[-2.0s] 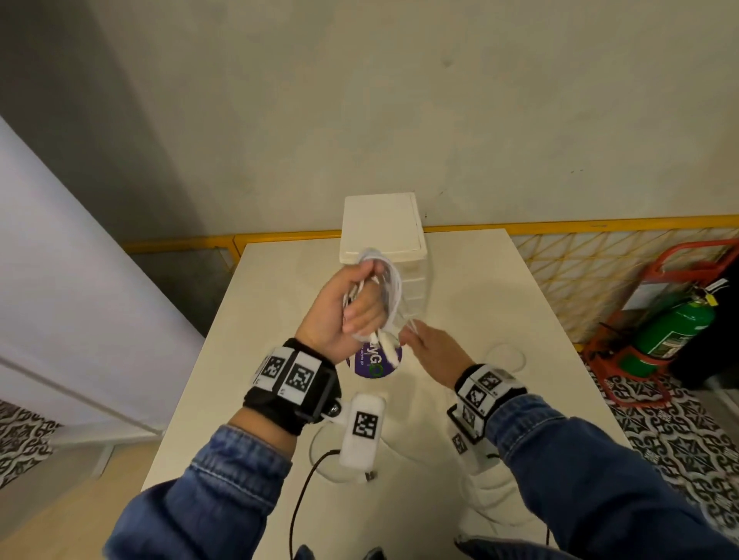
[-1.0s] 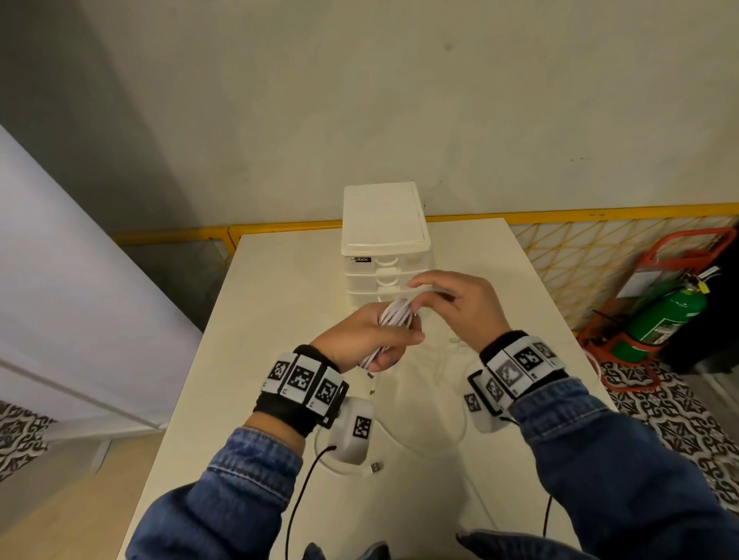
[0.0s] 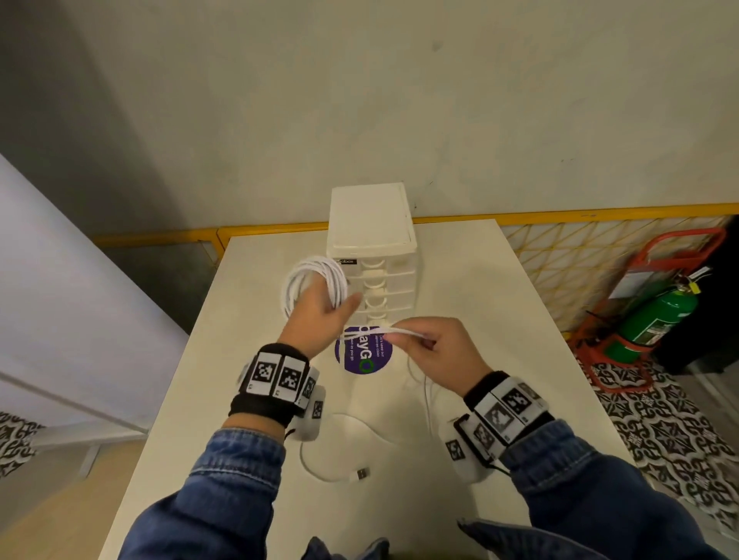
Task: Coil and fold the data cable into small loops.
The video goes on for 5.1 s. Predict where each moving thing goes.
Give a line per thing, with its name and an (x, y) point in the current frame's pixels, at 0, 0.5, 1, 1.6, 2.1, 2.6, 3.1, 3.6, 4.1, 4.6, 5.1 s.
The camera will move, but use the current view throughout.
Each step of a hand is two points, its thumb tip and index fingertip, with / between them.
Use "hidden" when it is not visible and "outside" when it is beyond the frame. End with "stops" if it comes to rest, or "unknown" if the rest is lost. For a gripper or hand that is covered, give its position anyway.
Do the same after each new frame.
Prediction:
white data cable: (316, 283) (380, 317) (381, 331) (352, 292) (271, 301) (294, 303) (367, 313) (379, 306) (285, 259) (390, 331) (402, 325)
left hand: (359, 292)/(344, 289) (400, 344)/(398, 342) (413, 334)/(408, 352) (340, 254)/(357, 286) (241, 254)/(255, 283) (294, 253)/(301, 284) (373, 265)/(379, 319) (351, 249)/(377, 295) (327, 245)/(324, 254) (419, 354)/(381, 373) (422, 336)/(419, 348)
right hand: (390, 334)/(383, 331) (409, 300)/(402, 301) (398, 295)/(387, 293) (423, 335)/(415, 331) (462, 330)/(452, 348) (483, 335)/(478, 303) (395, 289)/(386, 292) (390, 334)/(383, 328) (373, 370)/(366, 371) (419, 319)/(412, 316) (428, 294)/(416, 298)

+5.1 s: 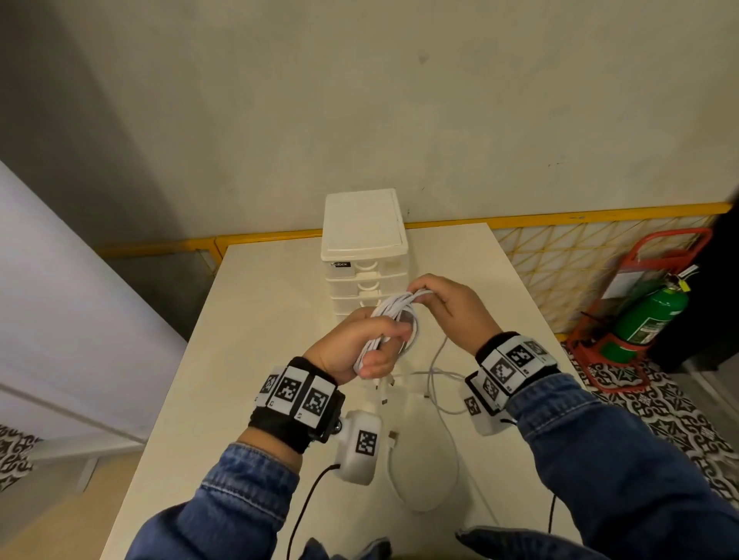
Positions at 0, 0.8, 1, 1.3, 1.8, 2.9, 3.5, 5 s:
white data cable: (393, 320) (379, 304) (345, 285) (332, 279) (368, 292) (308, 269) (335, 284) (334, 280)
left hand: (411, 329)/(409, 341) (370, 250)/(394, 258) (323, 228)/(338, 238) (298, 220)/(313, 241) (353, 227)/(369, 257) (365, 275)/(341, 308) (380, 317)/(366, 315) (376, 295)/(354, 316)
right hand: (417, 290)/(407, 296) (393, 332)/(388, 333) (387, 347)/(382, 342) (384, 353)/(396, 311) (384, 309)/(381, 297) (361, 341)/(354, 338) (402, 334)/(399, 328) (393, 303)/(376, 296)

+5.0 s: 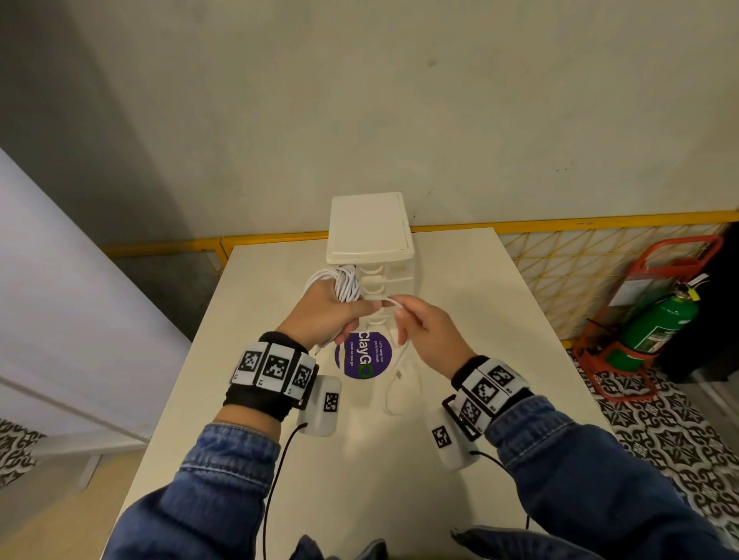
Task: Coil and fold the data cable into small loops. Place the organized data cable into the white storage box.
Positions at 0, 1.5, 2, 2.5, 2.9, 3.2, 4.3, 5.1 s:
white data cable: (339, 284) (377, 293) (309, 266) (260, 257) (309, 284) (382, 334) (385, 333) (352, 345)
left hand: (382, 300)/(360, 321) (376, 247)/(391, 292) (307, 217)/(304, 238) (309, 234)/(296, 246) (362, 296)/(339, 316) (412, 361)/(392, 371) (390, 292)/(387, 308) (351, 300)/(353, 311)
right hand: (398, 308)/(381, 301) (425, 294)/(419, 268) (424, 332)/(416, 331) (381, 368)/(367, 363) (388, 339)/(369, 333) (410, 311)/(393, 313) (409, 297)/(387, 295) (368, 313)/(358, 311)

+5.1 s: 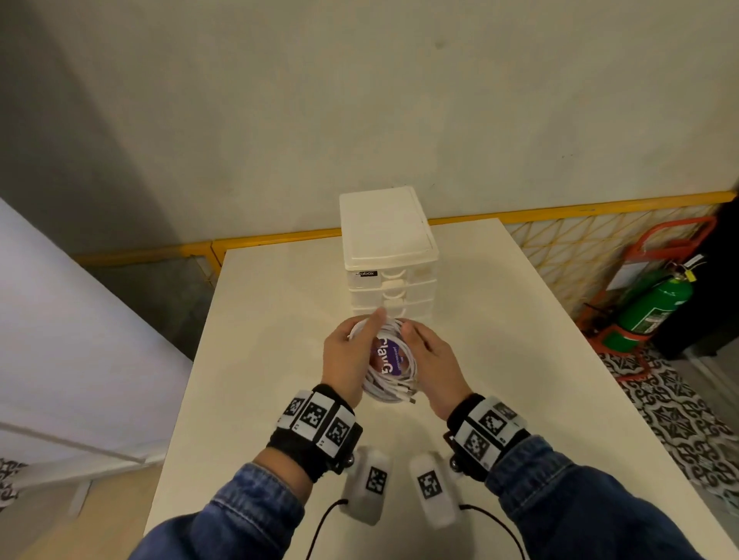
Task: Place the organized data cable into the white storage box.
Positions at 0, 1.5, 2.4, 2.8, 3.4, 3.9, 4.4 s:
white data cable: (388, 361) (381, 279) (410, 319) (408, 319) (406, 325) stops
translucent plastic drawer: (396, 308) (402, 328) stops
left hand: (385, 312)/(385, 324) (378, 236)/(369, 249) (386, 295)/(392, 314) (387, 294)/(397, 318) (392, 321)/(381, 331) (394, 358)/(390, 313) (387, 352)/(386, 316)
right hand: (402, 324)/(390, 322) (407, 362)/(408, 373) (431, 358)/(441, 355) (435, 335)/(440, 343) (422, 327)/(428, 315) (412, 344)/(411, 324) (414, 351)/(408, 330)

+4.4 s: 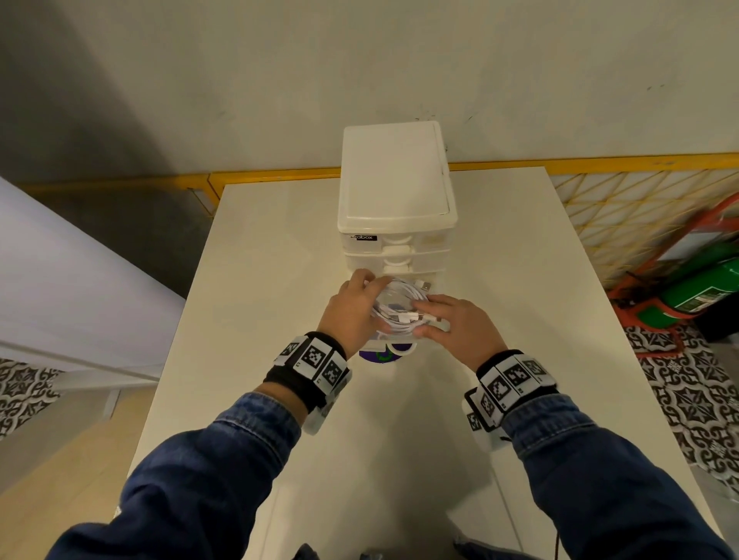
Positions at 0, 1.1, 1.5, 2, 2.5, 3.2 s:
white data cable: (400, 305) (386, 302) (381, 294) (386, 282) (386, 282) hidden
translucent plastic drawer: (393, 319) (388, 315) (386, 306) (389, 295) (395, 284) (394, 280)
left hand: (384, 327)/(388, 285) (380, 199)/(342, 165) (382, 207)/(349, 181) stops
right hand: (414, 330)/(411, 305) (390, 358)/(395, 292) (388, 339)/(392, 278) (418, 309)/(413, 294) (417, 291)/(454, 249) (417, 274)/(439, 263)

